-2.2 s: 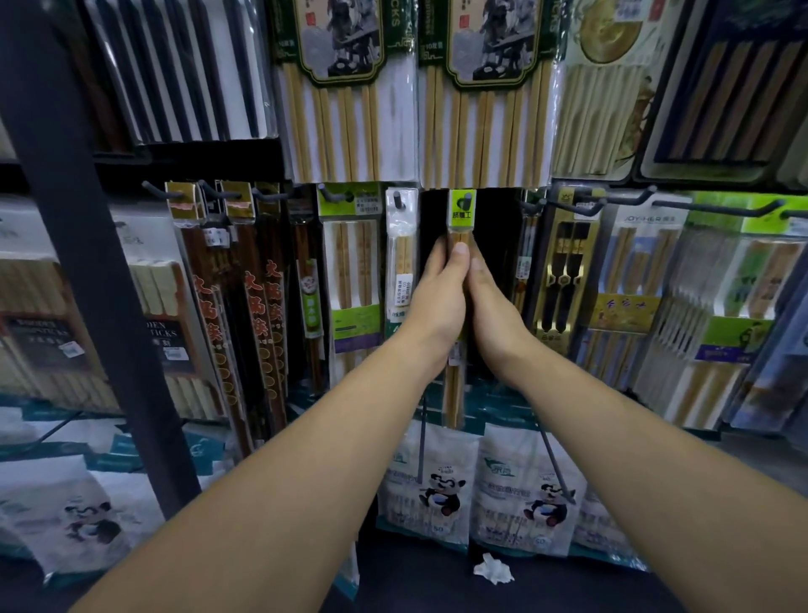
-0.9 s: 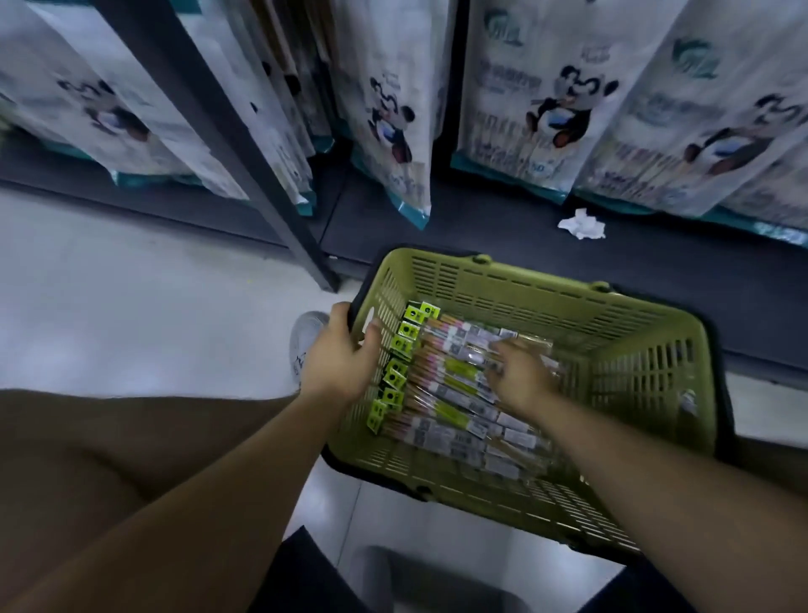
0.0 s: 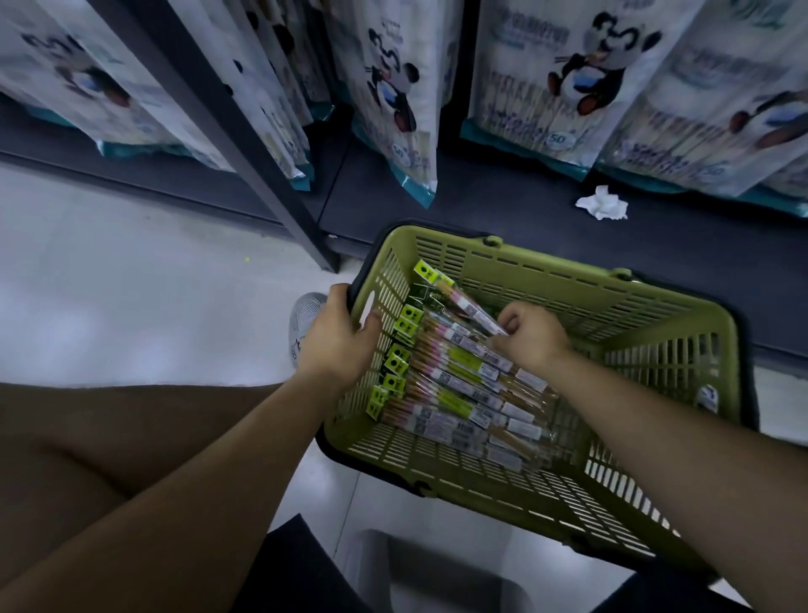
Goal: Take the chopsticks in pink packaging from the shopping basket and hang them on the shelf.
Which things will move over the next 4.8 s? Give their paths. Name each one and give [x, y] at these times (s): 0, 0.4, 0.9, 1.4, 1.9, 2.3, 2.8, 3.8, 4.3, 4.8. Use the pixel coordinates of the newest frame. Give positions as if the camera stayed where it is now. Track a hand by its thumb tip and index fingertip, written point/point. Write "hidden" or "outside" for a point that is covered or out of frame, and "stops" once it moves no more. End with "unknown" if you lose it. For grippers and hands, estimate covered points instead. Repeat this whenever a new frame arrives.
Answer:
pink chopstick pack with green tag: [486, 321] [426, 326] [378, 317] [384, 320] [382, 324] [403, 313] [378, 315] [386, 313] [388, 315] [431, 317]
pink chopstick pack with green tag: hidden hidden hidden hidden hidden hidden hidden [469, 382] [481, 360] [487, 297]
left hand: [374, 308]/[359, 297] [425, 306]/[436, 322] [386, 294]/[395, 309] [390, 295]/[400, 303] [389, 297]/[402, 311] [407, 289]/[425, 289] [396, 298]/[397, 298] [403, 307]/[403, 294] [406, 307]/[407, 300] [452, 304]/[463, 287]
right hand: [485, 345]/[498, 332] [417, 363]/[429, 345] [470, 365]/[481, 340] [470, 362]/[477, 343] [473, 351]/[484, 346] [420, 330]/[416, 326] [453, 325]/[457, 325] [463, 390]/[473, 373] [471, 371]/[483, 367] [460, 305]/[467, 297]

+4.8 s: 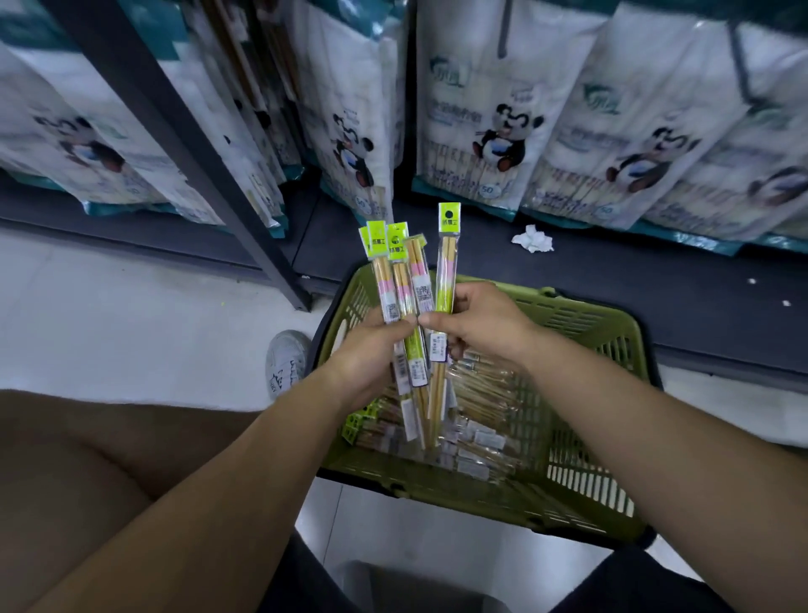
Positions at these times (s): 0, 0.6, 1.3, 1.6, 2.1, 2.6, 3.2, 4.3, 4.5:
pink chopstick pack with green tag: [395, 335] [441, 248] outside outside outside hidden hidden hidden hidden
pink chopstick pack with green tag: [442, 316] [508, 226] hidden hidden hidden hidden hidden hidden hidden
pink chopstick pack with green tag: [427, 322] [488, 241] hidden hidden hidden hidden hidden hidden hidden
left hand: [412, 322]/[420, 308] [482, 258]/[478, 199] unknown
right hand: [418, 321]/[424, 315] [494, 184]/[492, 226] unknown

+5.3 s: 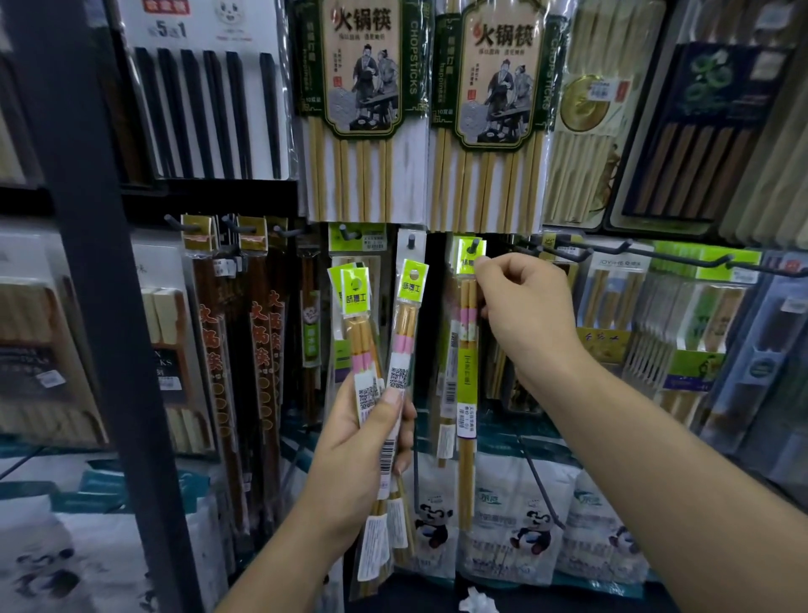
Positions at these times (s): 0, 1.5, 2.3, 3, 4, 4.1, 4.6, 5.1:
pink chopstick pack with green tag: [369, 417] [375, 425] [377, 429] [401, 427] [413, 426] [412, 427] [426, 418] [404, 411]
pink chopstick pack with green tag: [467, 379] [448, 361] hidden hidden hidden hidden hidden hidden
pink chopstick pack with green tag: [394, 411] [464, 380] [460, 356] stops
yellow chopstick pack with dark green tag: hidden [395, 419] [430, 405] [554, 369] [540, 378] [539, 379] [534, 365] [534, 365]
pink chopstick pack with green tag: hidden hidden [392, 417] [425, 415] [442, 413] [440, 414] [460, 398] [471, 379]
left hand: [399, 389]/[407, 393] [403, 397]/[413, 393] [409, 397]/[425, 386] [438, 395]/[440, 399] [441, 381]/[454, 406] [441, 382]/[456, 398] [457, 371]/[472, 368] [422, 370]/[449, 372]
right hand: [482, 258]/[477, 295] [479, 264]/[467, 298] [455, 291]/[447, 312] [584, 258]/[570, 289] [542, 257]/[540, 297] [540, 260]/[542, 301] [486, 297]/[476, 314] [493, 250]/[477, 276]

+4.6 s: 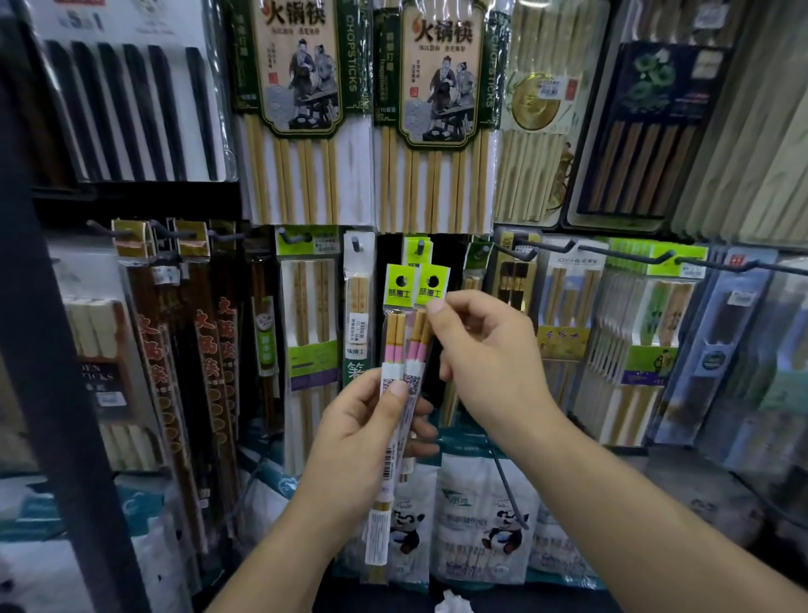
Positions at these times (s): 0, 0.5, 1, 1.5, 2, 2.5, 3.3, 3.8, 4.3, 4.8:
pink chopstick pack with green tag: [386, 423] [365, 417] [361, 419] [398, 406] [411, 400] [414, 363] [411, 353] [411, 339] hidden hidden
pink chopstick pack with green tag: [409, 404] [419, 384] [403, 386] [422, 367] hidden hidden hidden hidden hidden hidden
left hand: [404, 377]/[422, 372] [371, 376]/[397, 377] [367, 377]/[395, 373] [405, 370]/[432, 347] [410, 356]/[419, 335] [411, 309]/[414, 284] [419, 333]/[403, 309] outside outside outside
right hand: [432, 300]/[422, 317] [439, 251]/[422, 279] [429, 264]/[416, 299] [425, 283]/[414, 304] [432, 256]/[424, 294] [419, 344]/[438, 313] [414, 373]/[428, 325] outside outside outside

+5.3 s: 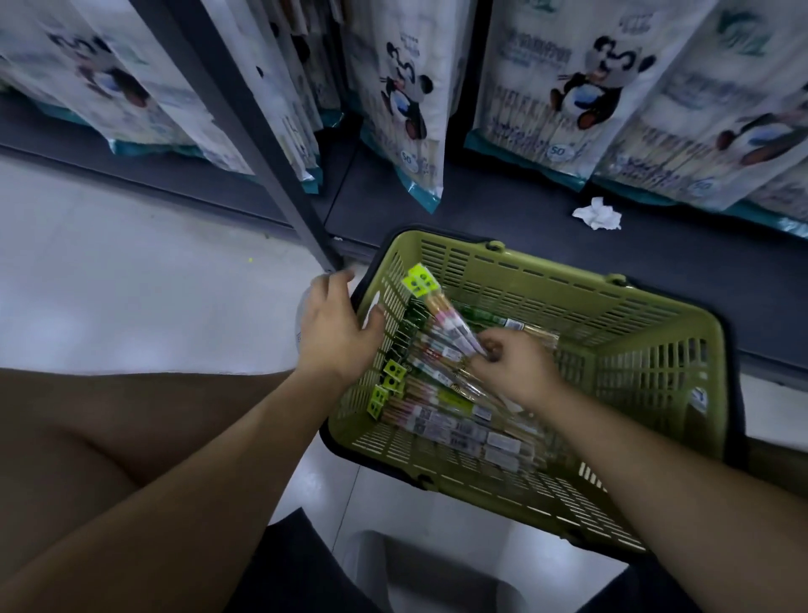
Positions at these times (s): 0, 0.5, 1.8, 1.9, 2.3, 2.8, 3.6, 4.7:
bunch of pink chopstick packs: [470, 344] [379, 306] [388, 326] [402, 322] [366, 319] [367, 329] [368, 327] [355, 321]
left hand: [376, 306]/[354, 282] [387, 281]/[399, 296] [395, 284]/[395, 293] [398, 279]/[402, 294] [376, 274]/[378, 289] [393, 290]/[386, 293] [395, 290]/[389, 294] [387, 292]/[375, 286]
right hand: [470, 356]/[473, 354] [421, 359]/[418, 357] [409, 342]/[427, 331] [399, 337]/[425, 325] [411, 320]/[420, 339] [455, 439]/[461, 422] [462, 381]/[468, 386] [459, 411]/[456, 399]

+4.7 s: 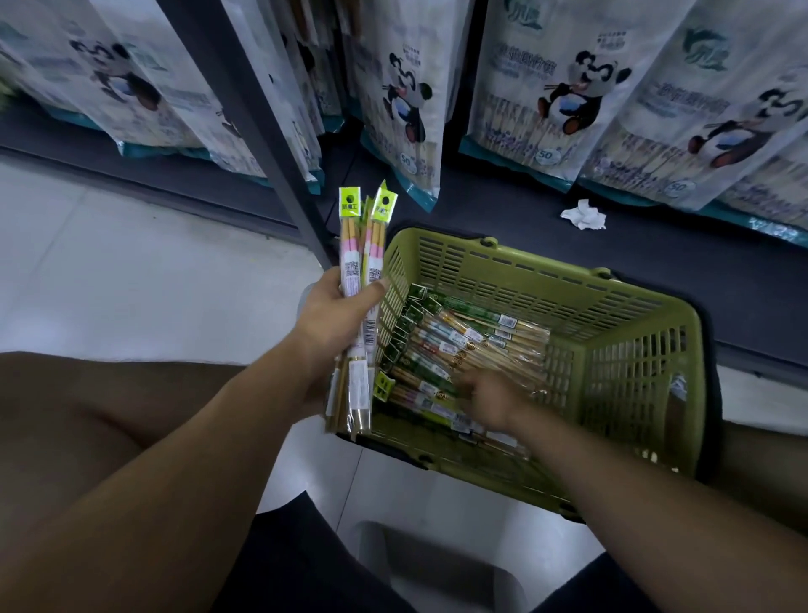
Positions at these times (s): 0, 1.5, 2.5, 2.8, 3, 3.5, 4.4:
bunch of pink chopstick packs: [359, 310] [371, 312] [423, 288] [458, 250] [541, 148] hidden hidden
pink chopstick pack with green tag: [448, 417] [453, 421] [453, 293] [500, 262] [630, 174] hidden hidden
left hand: [389, 282]/[377, 279] [401, 287]/[389, 276] [448, 271]/[443, 257] [505, 241]/[486, 210] [617, 157]/[590, 86] unknown
right hand: [456, 402]/[452, 391] [455, 434]/[459, 422] [434, 321]/[444, 324] [516, 238]/[518, 254] outside/[693, 18] unknown

